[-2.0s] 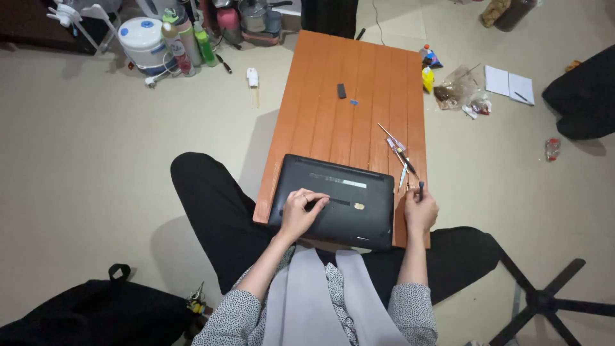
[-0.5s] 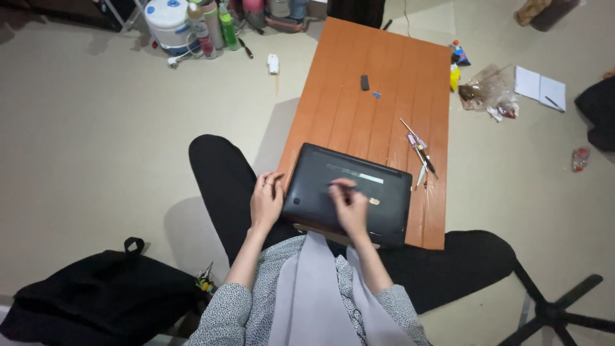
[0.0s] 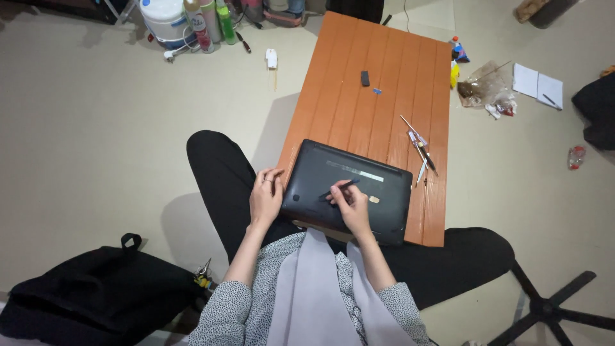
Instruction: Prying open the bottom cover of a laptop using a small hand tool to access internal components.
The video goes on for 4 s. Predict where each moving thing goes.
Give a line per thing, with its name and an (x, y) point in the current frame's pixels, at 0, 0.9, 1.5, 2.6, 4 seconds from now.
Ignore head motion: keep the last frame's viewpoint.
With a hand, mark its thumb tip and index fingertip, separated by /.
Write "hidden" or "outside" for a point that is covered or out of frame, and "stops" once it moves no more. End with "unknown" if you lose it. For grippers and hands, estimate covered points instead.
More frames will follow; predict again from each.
small dark screwdriver: (340, 189) (336, 199) (311, 213) (452, 196) (318, 188)
left hand: (279, 179)/(283, 171) (295, 192)/(299, 184) (292, 193)/(299, 183) (288, 190)/(296, 179) (286, 185)/(292, 176)
right hand: (332, 188)/(332, 187) (326, 202)/(326, 201) (306, 217)/(313, 220) (445, 185)/(451, 182) (308, 194)/(307, 189)

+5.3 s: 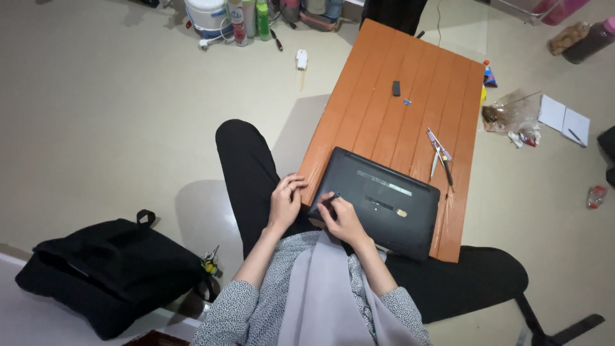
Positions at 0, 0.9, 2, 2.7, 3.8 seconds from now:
left hand: (298, 188)/(307, 185) (316, 213)/(318, 208) stops

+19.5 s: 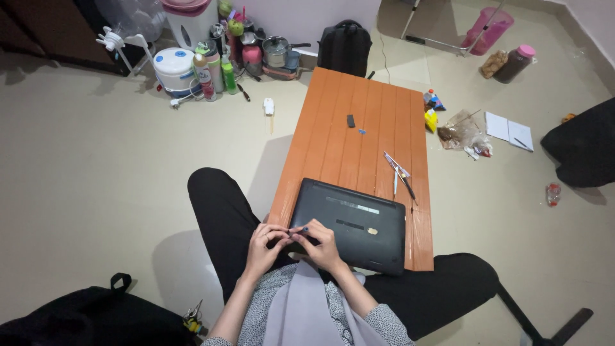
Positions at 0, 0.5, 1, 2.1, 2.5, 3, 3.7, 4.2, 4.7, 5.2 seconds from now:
black laptop: (348, 226) (348, 226) (348, 226) (348, 226) (348, 226) (348, 226) (349, 225) (344, 224) (341, 218) (318, 199)
small dark screwdriver: (300, 231) (314, 233) (317, 233) (428, 220) (422, 218) (436, 229) (429, 235) stops
left hand: (290, 240)/(289, 238) (296, 223)/(295, 223) (302, 222)/(300, 223) (282, 225)/(285, 217) (282, 224)/(285, 217) (279, 222)/(283, 211) (340, 200)/(335, 184) (329, 192)/(328, 186) (317, 184)/(318, 182) (288, 175)/(287, 170)
right hand: (292, 234)/(292, 237) (299, 228)/(301, 223) (306, 225)/(306, 224) (417, 212)/(424, 211) (411, 216)/(416, 212) (429, 219)/(433, 216) (425, 227)/(427, 221) (428, 228)/(428, 221) (423, 228)/(428, 222) (420, 230)/(429, 221)

